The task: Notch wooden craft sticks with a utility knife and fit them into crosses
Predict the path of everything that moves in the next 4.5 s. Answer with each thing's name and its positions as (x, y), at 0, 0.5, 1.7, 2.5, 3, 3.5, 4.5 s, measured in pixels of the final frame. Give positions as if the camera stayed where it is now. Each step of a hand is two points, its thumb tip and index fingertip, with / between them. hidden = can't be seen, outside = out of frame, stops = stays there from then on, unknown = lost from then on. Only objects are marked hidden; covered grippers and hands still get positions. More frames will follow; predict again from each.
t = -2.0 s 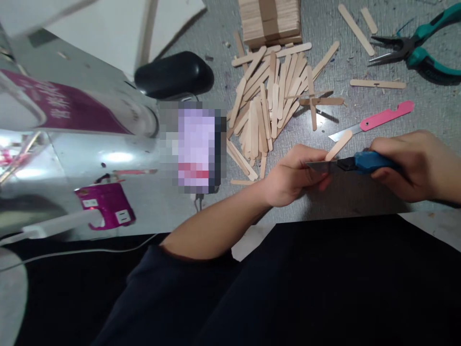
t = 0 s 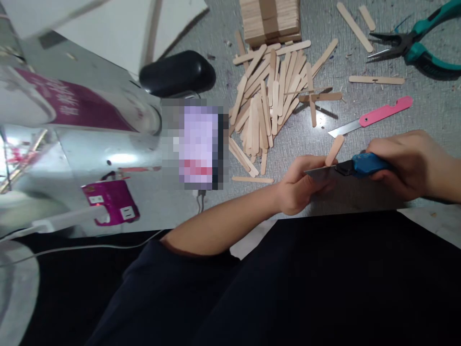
blue utility knife: (354, 166) (354, 167) (359, 161) (355, 169) (352, 136) (389, 96) (378, 84)
wooden craft stick: (331, 157) (333, 158) (318, 153) (329, 162) (314, 115) (315, 120) (350, 147)
left hand: (336, 178)/(325, 191) (321, 174)/(316, 193) (323, 174)/(297, 185) (326, 182)/(313, 193) (337, 140)/(320, 155) (316, 122)/(308, 159) (340, 159)/(335, 171)
right hand: (363, 176)/(378, 171) (367, 177)/(374, 166) (371, 172)/(381, 163) (365, 177)/(379, 171) (357, 154)/(372, 154) (369, 147)/(384, 143) (369, 122)/(373, 115)

